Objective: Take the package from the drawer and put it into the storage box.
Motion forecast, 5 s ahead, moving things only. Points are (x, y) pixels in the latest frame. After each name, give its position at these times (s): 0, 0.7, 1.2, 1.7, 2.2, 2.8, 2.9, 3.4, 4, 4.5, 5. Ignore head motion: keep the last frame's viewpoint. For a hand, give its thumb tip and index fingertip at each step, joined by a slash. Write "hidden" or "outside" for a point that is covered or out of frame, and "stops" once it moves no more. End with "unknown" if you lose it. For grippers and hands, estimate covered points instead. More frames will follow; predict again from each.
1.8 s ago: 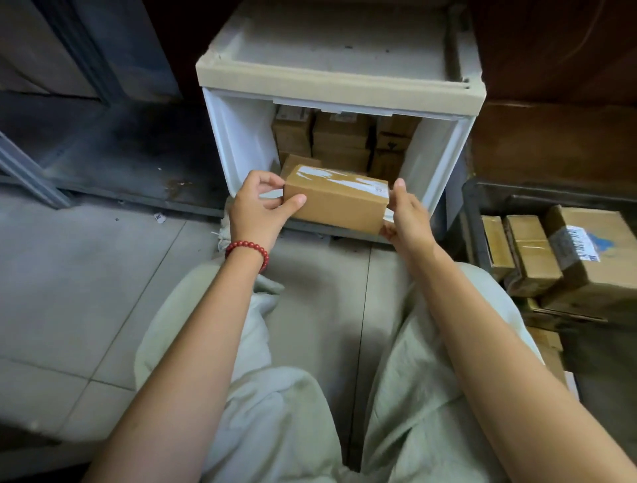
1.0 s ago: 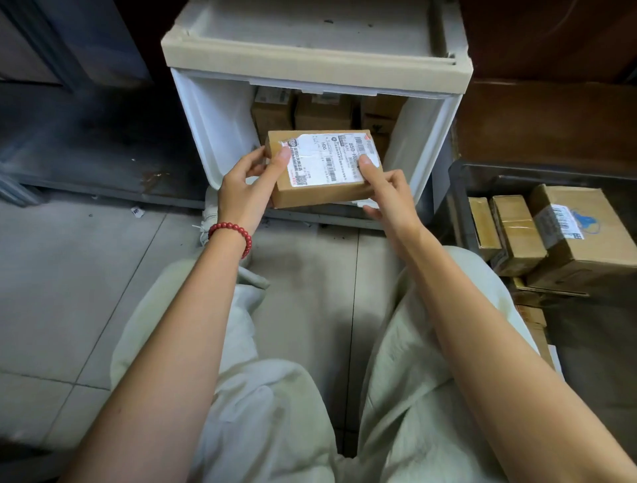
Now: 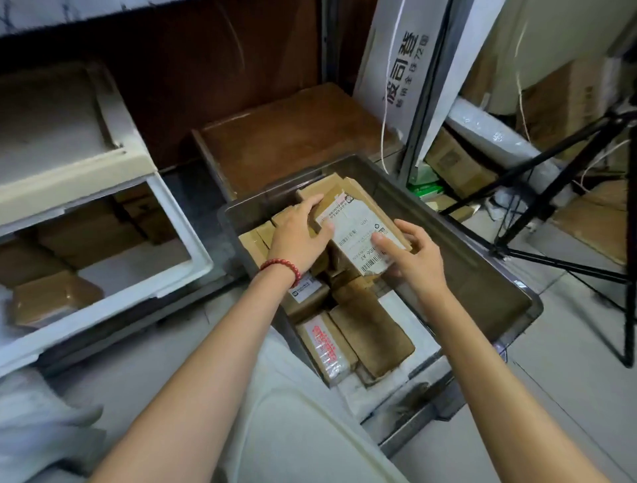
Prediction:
flat cardboard box with large white label: (358, 229) (370, 177) (352, 191) (359, 194) stops
small taped cardboard box with check-marked label: (54, 298) (54, 298) (54, 298) (54, 298) (54, 298) (54, 298) (54, 298) (51, 277) (49, 300) (79, 337) (33, 340)
left hand: (332, 219)/(324, 196) (337, 238)/(328, 219) (298, 228)/(283, 211) (113, 294)/(88, 276) outside (24, 325)/outside (36, 317)/(6, 318) (52, 300)/(3, 296) (65, 331)/(8, 326) (21, 341)/(13, 343) outside
right hand: (375, 237)/(391, 223) (374, 195)/(390, 177) (342, 207)/(358, 186) (149, 260)/(161, 224) (50, 341)/(61, 303) (69, 307)/(83, 276) (71, 305)/(83, 272) (61, 300)/(74, 262) (45, 352)/(47, 278) (82, 355)/(66, 284) (52, 358)/(83, 277)

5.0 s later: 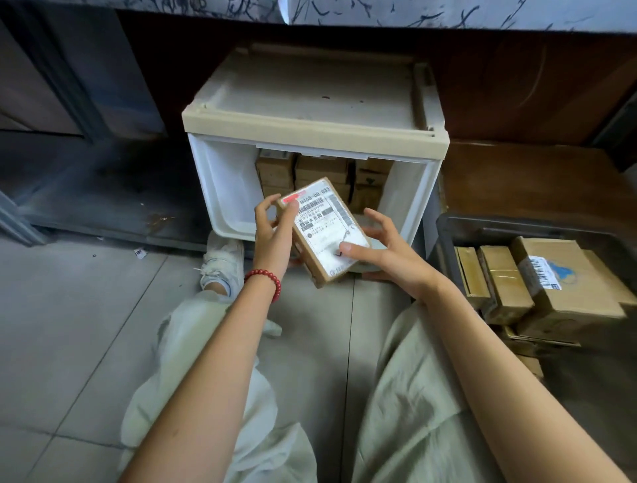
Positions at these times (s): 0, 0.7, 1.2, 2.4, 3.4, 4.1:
small taped cardboard box with check-marked label: (324, 230) (332, 225) (486, 237) (475, 361) (502, 362) (502, 362)
left hand: (293, 201)/(284, 198) (307, 201)/(292, 183) (481, 205)/(456, 173) (496, 288)/(491, 271) (311, 262)/(301, 240) (286, 224)/(281, 204)
right hand: (341, 250)/(362, 208) (383, 208)/(371, 217) (532, 222)/(509, 220) (480, 362)/(486, 365) (345, 247)/(361, 236) (309, 215)/(321, 204)

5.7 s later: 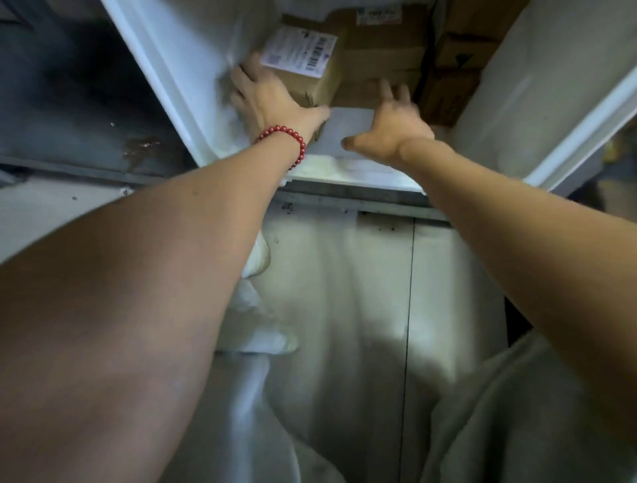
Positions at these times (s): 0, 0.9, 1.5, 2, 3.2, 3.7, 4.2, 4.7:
cardboard box with glossy tape and barcode label: hidden (397, 246) (452, 234) (450, 211) outside outside outside outside

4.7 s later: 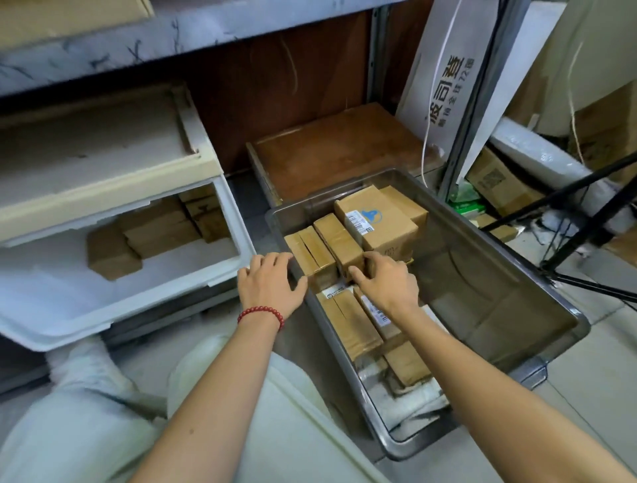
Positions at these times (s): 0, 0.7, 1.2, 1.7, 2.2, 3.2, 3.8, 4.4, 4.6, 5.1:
taped brown cardboard box with white label: (112, 252) (112, 252) (112, 252) (112, 252) (113, 244) (96, 275) (127, 333) (137, 323) (136, 313) (122, 317)
left hand: (305, 271)/(290, 250) (132, 313)/(99, 294) (118, 289)/(98, 276) (137, 269)/(112, 253) (138, 253)/(111, 247) (120, 268)/(84, 266) (123, 319)/(95, 317) (78, 315)/(69, 324) (88, 314)/(88, 316) (51, 310)/(92, 312)
right hand: (351, 263)/(365, 251) (130, 286)/(156, 263) (155, 273)/(168, 257) (146, 264)/(153, 256) (168, 252)/(170, 245) (140, 285)/(151, 261) (180, 342)/(196, 271) (160, 309)/(188, 265) (164, 278)/(190, 278) (132, 287)/(182, 258)

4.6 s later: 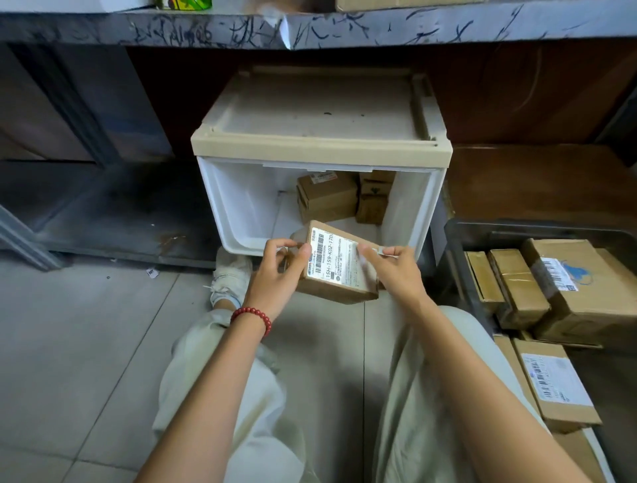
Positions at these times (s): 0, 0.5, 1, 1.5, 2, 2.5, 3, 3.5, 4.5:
taped brown cardboard box with white label: (338, 262) (330, 260) (350, 243) (528, 243) (609, 346) (547, 350) (541, 336) (532, 346) (532, 346)
left hand: (309, 246)/(301, 246) (285, 230)/(298, 243) (307, 235)/(311, 238) (493, 224)/(466, 201) (571, 315)/(554, 296) (531, 330)/(521, 296) (535, 322)/(518, 293) (424, 262)/(411, 243) (302, 236)/(290, 223)
right hand: (362, 242)/(376, 251) (353, 239)/(375, 229) (360, 243)/(383, 223) (538, 232)/(552, 234) (619, 341)/(596, 357) (555, 346)/(540, 365) (535, 321)/(533, 329) (475, 271)/(484, 257) (338, 224)/(345, 204)

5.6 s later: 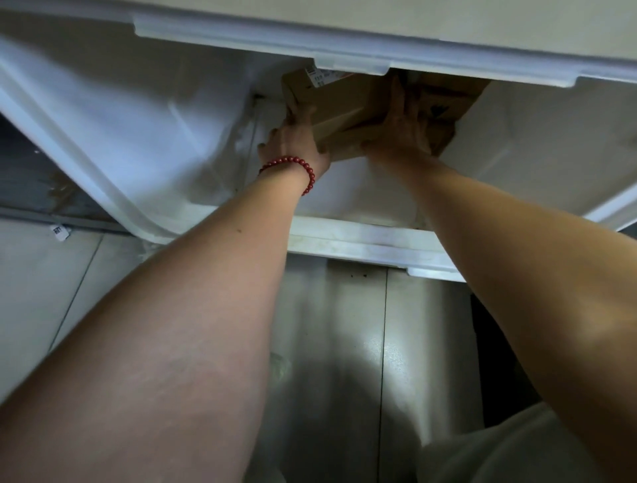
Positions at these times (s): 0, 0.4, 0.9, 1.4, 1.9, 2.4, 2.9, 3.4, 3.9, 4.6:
flat cardboard mailer box with wraparound label: (336, 102) (327, 106) (336, 161) (387, 278) (427, 399) (506, 463) (515, 422) outside outside outside
left hand: (326, 144)/(310, 102) (318, 140)/(275, 103) (333, 169)/(282, 126) (317, 312)/(306, 247) outside/(225, 371) unknown
right hand: (366, 140)/(402, 76) (344, 153)/(386, 109) (338, 195)/(375, 158) (460, 407)/(506, 282) (520, 444)/(587, 322) outside (576, 423)/(583, 284) unknown

